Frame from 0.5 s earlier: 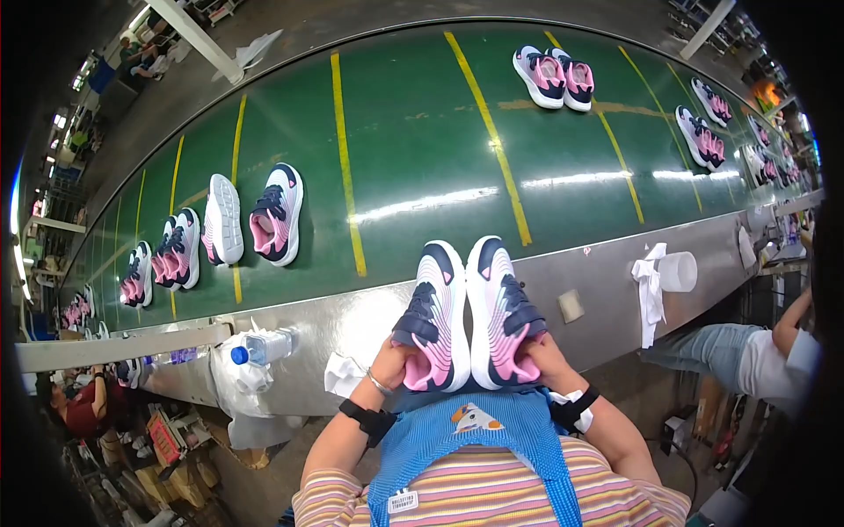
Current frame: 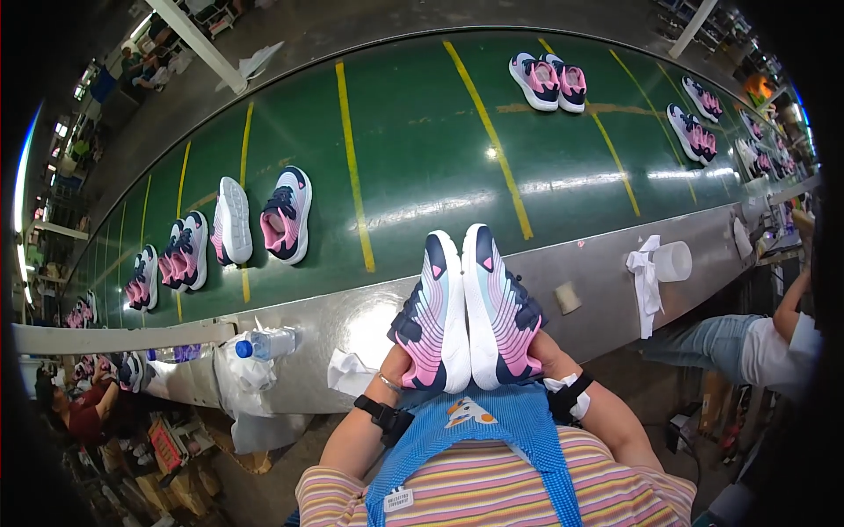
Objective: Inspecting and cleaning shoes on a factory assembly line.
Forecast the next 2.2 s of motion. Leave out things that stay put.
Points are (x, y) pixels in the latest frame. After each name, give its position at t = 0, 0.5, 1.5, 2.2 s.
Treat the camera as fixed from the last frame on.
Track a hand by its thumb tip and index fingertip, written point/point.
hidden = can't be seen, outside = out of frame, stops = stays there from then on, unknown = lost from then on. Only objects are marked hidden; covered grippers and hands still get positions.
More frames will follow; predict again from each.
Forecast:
navy, pink and white sneaker: (434, 318) (423, 324) (409, 315) (412, 327)
navy, pink and white sneaker: (497, 314) (507, 321) (500, 313) (478, 312)
left hand: (417, 323)/(438, 316) (409, 342)/(408, 312) (393, 353)/(381, 314) (393, 324)/(393, 306)
right hand: (511, 322)/(494, 317) (514, 334)/(508, 311) (513, 348)/(529, 306) (496, 313)/(493, 290)

